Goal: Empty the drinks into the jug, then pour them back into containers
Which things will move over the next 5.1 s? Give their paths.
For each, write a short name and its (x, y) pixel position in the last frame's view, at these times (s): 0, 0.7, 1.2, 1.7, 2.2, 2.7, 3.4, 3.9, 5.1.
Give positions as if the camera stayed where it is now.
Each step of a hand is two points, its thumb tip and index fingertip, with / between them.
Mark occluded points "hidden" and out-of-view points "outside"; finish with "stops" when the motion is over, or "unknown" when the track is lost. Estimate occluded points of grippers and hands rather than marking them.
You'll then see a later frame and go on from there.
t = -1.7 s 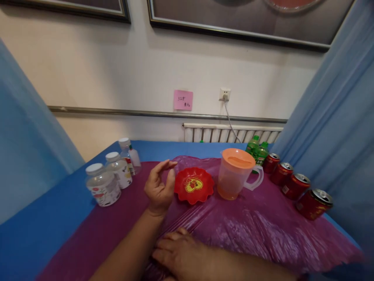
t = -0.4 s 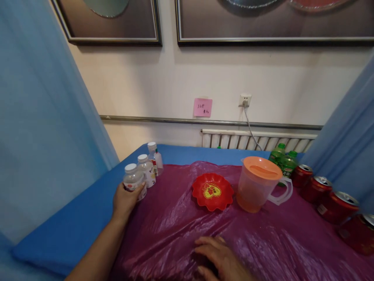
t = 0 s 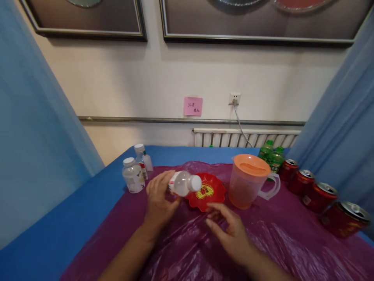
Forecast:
clear bottle with red and white label: (181, 183) (188, 190) (192, 192) (189, 192) (155, 179) (151, 181) (159, 168) (194, 172) (193, 181)
white bottle cap: (196, 183) (209, 196) (210, 195) (209, 197) (193, 196) (173, 197) stops
plastic jug with orange lid: (247, 182) (247, 182) (247, 182) (247, 182) (247, 182) (247, 182) (247, 182) (247, 182) (229, 161)
left hand: (178, 190)/(173, 174) (190, 196)/(190, 184) (192, 200)/(191, 184) (189, 200)/(189, 184) (167, 183)/(153, 176) (163, 184)/(151, 180) (164, 170)/(157, 168) (194, 175)/(186, 169) (200, 189)/(192, 176)
right hand: (208, 222)/(206, 208) (207, 201)/(207, 195) (211, 205)/(208, 184) (213, 202)/(204, 189) (193, 200)/(192, 195) (173, 200)/(173, 194) (270, 217)/(267, 211) (270, 176)/(269, 178) (231, 136)/(247, 142)

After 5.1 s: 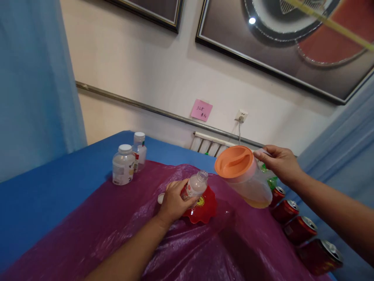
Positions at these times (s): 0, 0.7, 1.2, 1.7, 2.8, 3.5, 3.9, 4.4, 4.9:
right hand: (252, 152)/(262, 162) (238, 153)/(249, 159) (241, 151)/(253, 157) (244, 151)/(256, 158) (245, 150)/(258, 157) stops

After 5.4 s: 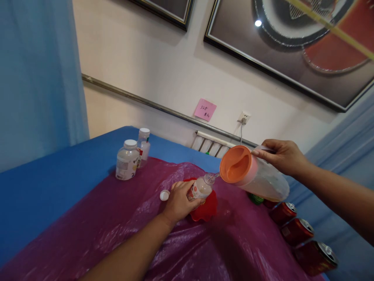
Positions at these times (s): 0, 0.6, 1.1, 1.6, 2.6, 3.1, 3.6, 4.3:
clear bottle with red and white label: (200, 189) (201, 189) (201, 190) (201, 190) (201, 190) (201, 191) (202, 189) (191, 175)
plastic jug with orange lid: (254, 173) (253, 173) (253, 173) (253, 174) (251, 175) (247, 177) (244, 189) (261, 191)
left hand: (202, 201)/(199, 182) (201, 201)/(199, 182) (202, 202)/(199, 183) (202, 202)/(200, 184) (202, 203)/(200, 184) (202, 202)/(201, 183) (202, 199)/(200, 181) (193, 182)/(183, 167)
right hand: (251, 151)/(265, 159) (251, 151)/(263, 159) (251, 152)/(262, 159) (251, 152)/(263, 159) (249, 154)/(262, 160) (246, 156)/(258, 163) (265, 174)/(268, 187) unknown

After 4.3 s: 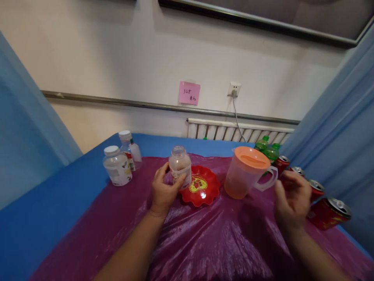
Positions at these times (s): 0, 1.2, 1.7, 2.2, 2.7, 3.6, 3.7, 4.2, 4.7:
clear bottle with red and white label: (181, 167) (150, 160) (195, 187) (210, 205) stops
white bottle cap: hidden hidden (222, 170) (226, 183) (222, 185) (225, 185) (224, 185) (225, 187) (223, 191)
left hand: (183, 174)/(171, 162) (157, 164)/(145, 158) (195, 192)/(191, 173) (212, 219)/(213, 191) (210, 219)/(211, 190) (211, 221)/(212, 194) stops

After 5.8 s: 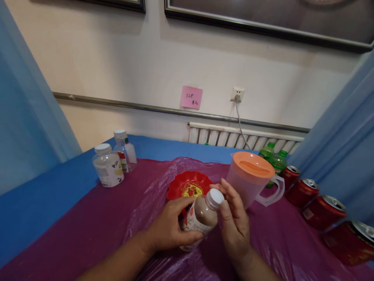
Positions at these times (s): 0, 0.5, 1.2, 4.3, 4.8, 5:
clear bottle with red and white label: (200, 219) (201, 220) (202, 219) (287, 188) stops
white bottle cap: (215, 198) (217, 199) (216, 199) (298, 173) stops
clear bottle with white leaf-print label: (109, 167) (109, 167) (109, 167) (101, 177) (111, 174) (134, 192)
white bottle cap: (103, 148) (103, 148) (103, 148) hidden (118, 159) (178, 172)
right hand: (224, 203)/(224, 183) (221, 205)/(224, 187) (223, 206)/(223, 187) (91, 166)/(92, 152) (114, 166)/(119, 155) (172, 175)/(178, 162)

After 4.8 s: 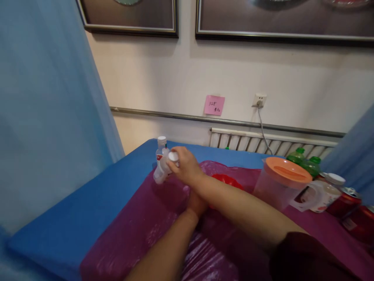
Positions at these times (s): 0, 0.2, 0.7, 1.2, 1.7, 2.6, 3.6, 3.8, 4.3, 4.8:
clear bottle with white leaf-print label: (164, 169) (192, 182) (227, 212) (229, 208) (228, 210) (225, 208) (211, 172) (216, 175) (222, 179) (222, 180)
white bottle cap: (173, 157) (229, 168) (253, 188) (249, 186) (250, 188) (246, 185) (201, 225) (204, 223) stops
right hand: (170, 162)/(171, 153) (222, 170)/(223, 160) (252, 193)/(248, 180) (249, 184)/(242, 187) (251, 188)/(242, 184) (249, 185)/(242, 181) (194, 230)/(201, 227) (206, 237)/(205, 227) (320, 189)/(320, 189) (307, 162)/(314, 178)

